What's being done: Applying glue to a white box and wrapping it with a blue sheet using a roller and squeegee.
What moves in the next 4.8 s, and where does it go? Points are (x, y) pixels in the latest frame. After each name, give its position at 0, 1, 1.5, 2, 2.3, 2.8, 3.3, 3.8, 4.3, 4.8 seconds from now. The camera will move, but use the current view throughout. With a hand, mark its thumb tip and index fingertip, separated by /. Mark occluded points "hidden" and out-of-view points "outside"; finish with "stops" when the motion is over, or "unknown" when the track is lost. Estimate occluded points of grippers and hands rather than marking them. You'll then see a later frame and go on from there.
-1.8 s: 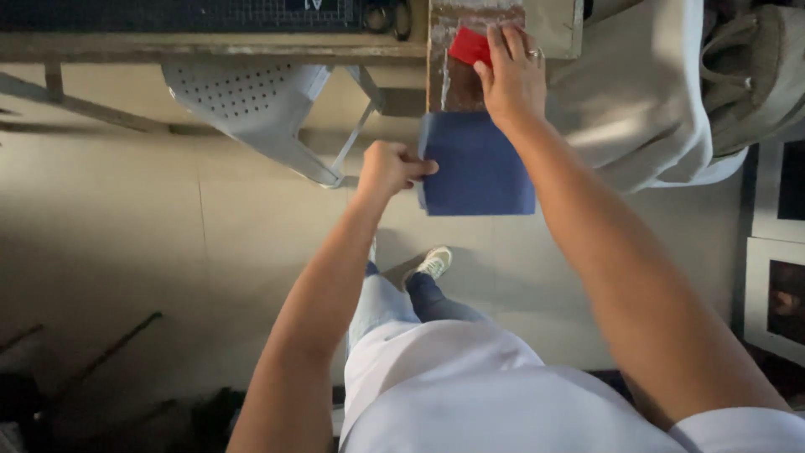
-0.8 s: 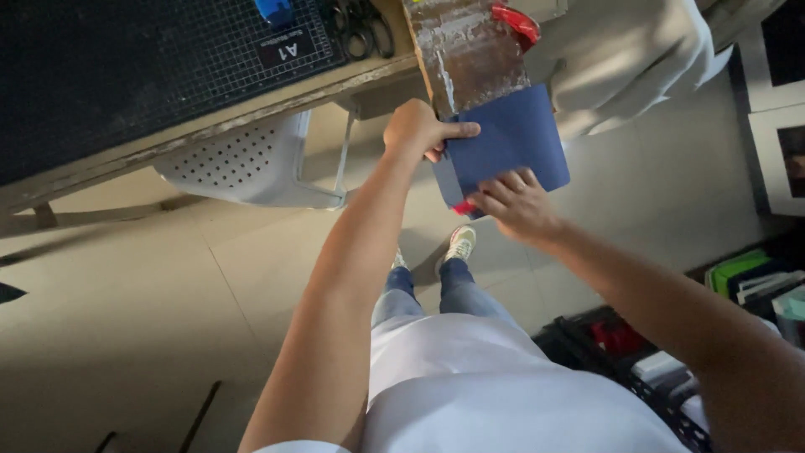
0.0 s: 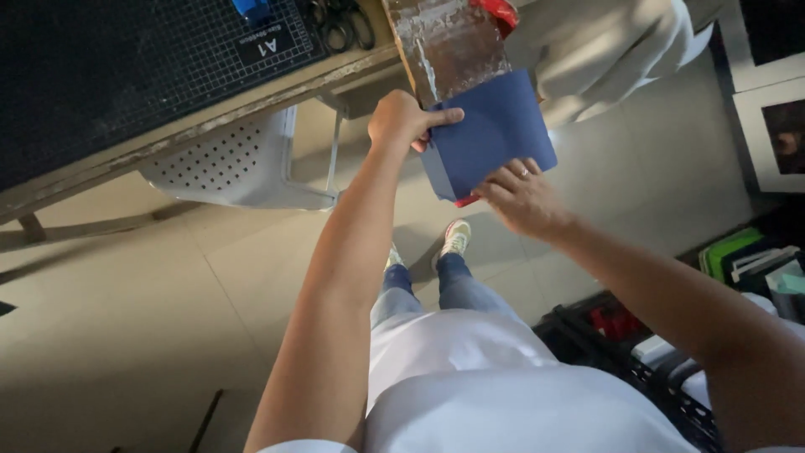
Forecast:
red squeegee: (468, 200) (470, 124) (527, 113) (452, 173) (473, 168) (461, 138) (494, 108) (435, 120) (463, 162) (562, 142)
left hand: (464, 122)/(424, 137) (432, 186)/(432, 155) (430, 185)/(432, 157) (427, 182)/(433, 155) (430, 183)/(434, 153) (426, 186)/(431, 156) (422, 189)/(430, 156) (421, 191)/(429, 157) (423, 183)/(434, 154) (425, 183)/(438, 152)
right hand: (472, 198)/(473, 197) (473, 136)/(486, 123) (513, 141)/(528, 123) (465, 187)/(471, 171) (490, 185)/(499, 163) (467, 155)/(481, 137) (491, 131)/(501, 113) (439, 126)/(446, 124) (478, 181)/(485, 156) (553, 165)/(568, 138)

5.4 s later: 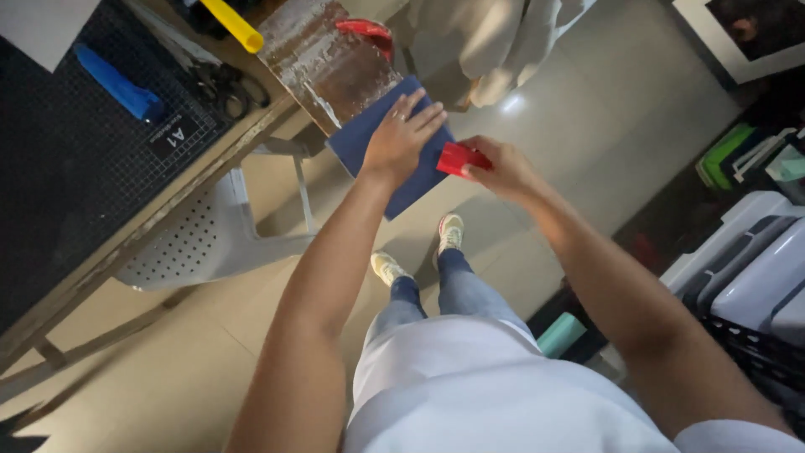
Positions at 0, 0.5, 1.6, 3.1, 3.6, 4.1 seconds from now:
red squeegee: (460, 160) (415, 108) (398, 108) (333, 136) (354, 150) (446, 121)
left hand: (417, 138)/(443, 120) (427, 167)/(404, 128) (388, 167)/(329, 167) (410, 197)/(346, 174) (383, 207)/(354, 178) (373, 197)/(361, 179)
right hand: (465, 172)/(461, 147) (432, 112)/(428, 105) (409, 104)/(397, 96) (350, 143)/(343, 130) (374, 158)/(365, 129) (441, 143)/(447, 117)

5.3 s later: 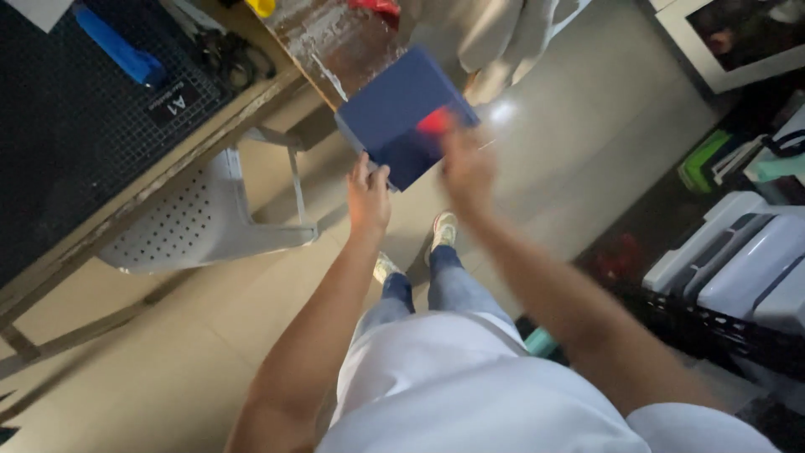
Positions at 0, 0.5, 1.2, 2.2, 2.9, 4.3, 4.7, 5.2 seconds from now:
red squeegee: (435, 122) (519, 107) (429, 140) (443, 127) (476, 102) (404, 157) (333, 125) (345, 139)
left hand: (384, 163)/(364, 153) (431, 163)/(415, 128) (419, 166)/(370, 124) (420, 171)/(359, 151) (421, 171)/(359, 152) (422, 180)/(357, 149) (412, 190)/(364, 157) (405, 194)/(365, 158)
right hand: (455, 147)/(447, 119) (518, 120)/(534, 97) (449, 147)/(449, 131) (447, 145)/(448, 130) (476, 124)/(477, 104) (415, 166)/(407, 156) (358, 116)/(344, 116) (371, 128)/(358, 131)

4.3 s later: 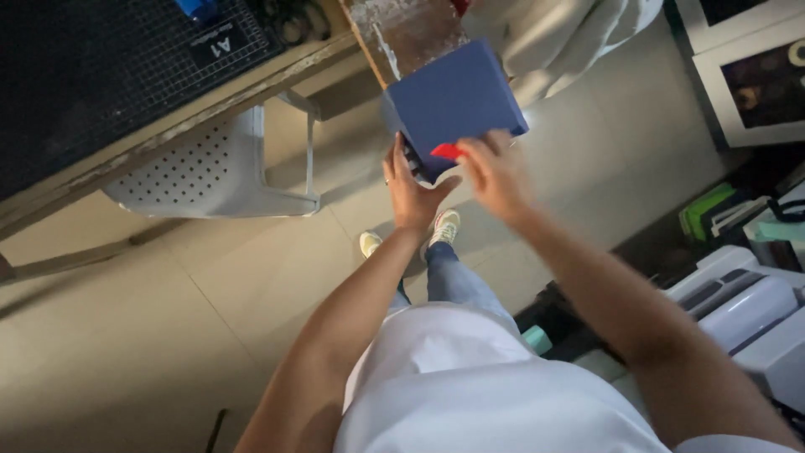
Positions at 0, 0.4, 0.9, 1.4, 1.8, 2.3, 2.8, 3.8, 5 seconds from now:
red squeegee: (447, 151) (381, 103) (390, 121) (436, 107) (437, 105) (474, 71) (414, 140) (425, 157) (402, 134)
left hand: (457, 178)/(397, 133) (445, 186)/(404, 143) (438, 188)/(404, 144) (429, 187)/(406, 147) (418, 193)/(409, 152) (420, 195)/(412, 153) (408, 192)/(410, 151) stops
right hand: (455, 163)/(450, 151) (408, 100)/(395, 96) (419, 114)/(406, 115) (454, 111)/(447, 85) (454, 115)/(454, 89) (471, 100)/(476, 71) (433, 153)/(430, 133) (447, 169)/(446, 145) (423, 131)/(409, 129)

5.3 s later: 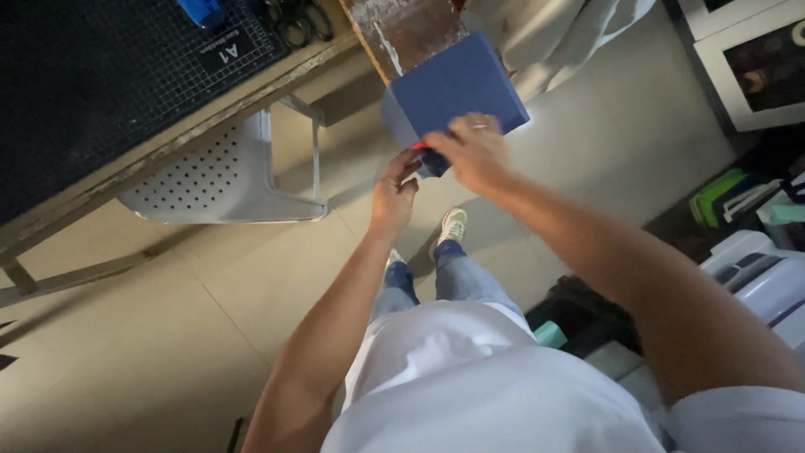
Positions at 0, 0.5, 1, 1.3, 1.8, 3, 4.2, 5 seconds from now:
red squeegee: (420, 146) (474, 60) (468, 94) (507, 92) (432, 147) (452, 144) (485, 45) (479, 51)
left hand: (412, 187)/(417, 150) (414, 185)/(420, 150) (417, 187)/(419, 145) (413, 185)/(420, 147) (410, 180)/(419, 148) (459, 153)/(412, 111) (483, 89)/(466, 45) (481, 119)/(455, 80)
right hand: (453, 145)/(430, 129) (478, 89)/(479, 59) (475, 118)/(483, 93) (499, 121)/(508, 93) (456, 162)/(456, 130) (471, 157)/(466, 137) (507, 50)/(497, 41) (498, 55)/(495, 46)

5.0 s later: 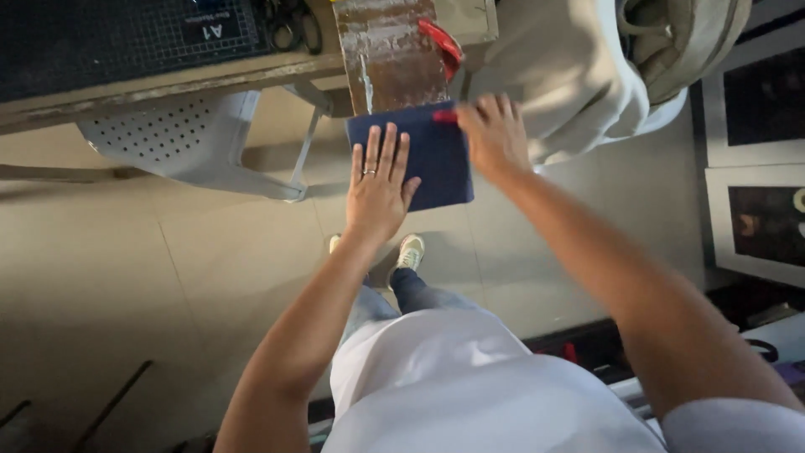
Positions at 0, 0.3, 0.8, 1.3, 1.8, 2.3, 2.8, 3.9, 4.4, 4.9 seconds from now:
red squeegee: (445, 117) (438, 129) (408, 124) (360, 135) (372, 172) (346, 142) (391, 132) (446, 130) (421, 140) (376, 169)
left hand: (421, 182)/(406, 137) (394, 172)/(334, 144) (385, 168)/(338, 144) (383, 171)/(342, 138) (411, 184)/(347, 144) (412, 184)/(350, 147) (405, 185)/(347, 148) (386, 211)/(358, 174) (375, 218)/(377, 188) (365, 210)/(374, 189)
right hand: (462, 128)/(461, 119) (452, 128)/(446, 118) (423, 127)/(415, 112) (375, 136)/(365, 120) (388, 172)/(380, 162) (376, 149)/(359, 135) (403, 137)/(397, 119) (432, 151)/(446, 125) (424, 159)/(429, 137) (393, 176)/(393, 153)

